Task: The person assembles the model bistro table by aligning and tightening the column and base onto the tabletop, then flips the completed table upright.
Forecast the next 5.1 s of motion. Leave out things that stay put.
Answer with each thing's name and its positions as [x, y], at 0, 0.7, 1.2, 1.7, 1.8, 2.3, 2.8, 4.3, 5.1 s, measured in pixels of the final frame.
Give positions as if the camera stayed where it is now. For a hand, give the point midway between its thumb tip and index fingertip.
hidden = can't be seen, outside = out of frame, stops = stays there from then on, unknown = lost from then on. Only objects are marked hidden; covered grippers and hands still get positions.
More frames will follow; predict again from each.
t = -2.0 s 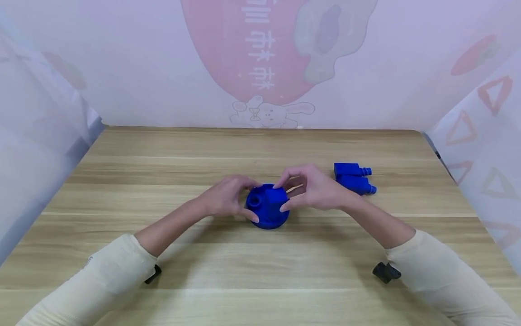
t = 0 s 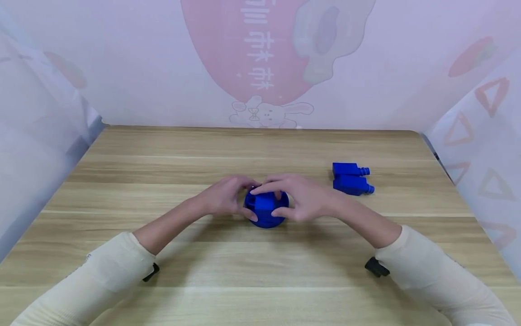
blue threaded table leg: [265, 207] [275, 202] [273, 202] [278, 207] [278, 207] [278, 208] [273, 211] stops
right hand: [252, 203] [266, 202] [262, 198] [270, 209] [269, 210] [269, 207] [266, 212] stops

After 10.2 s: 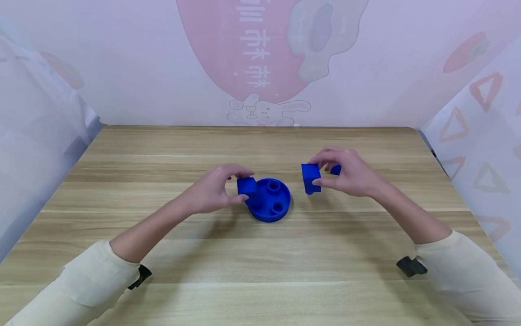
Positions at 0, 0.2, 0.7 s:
blue threaded table leg: [311, 178] [307, 178] [297, 185]
right hand: [301, 174] [298, 174] [288, 179]

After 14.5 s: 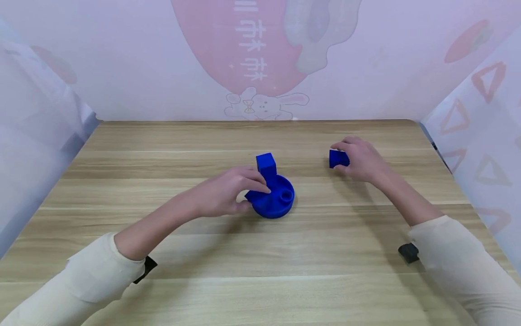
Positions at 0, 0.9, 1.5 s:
blue threaded table leg: [339, 158] [334, 158] [302, 173]
right hand: [324, 158] [318, 154] [295, 168]

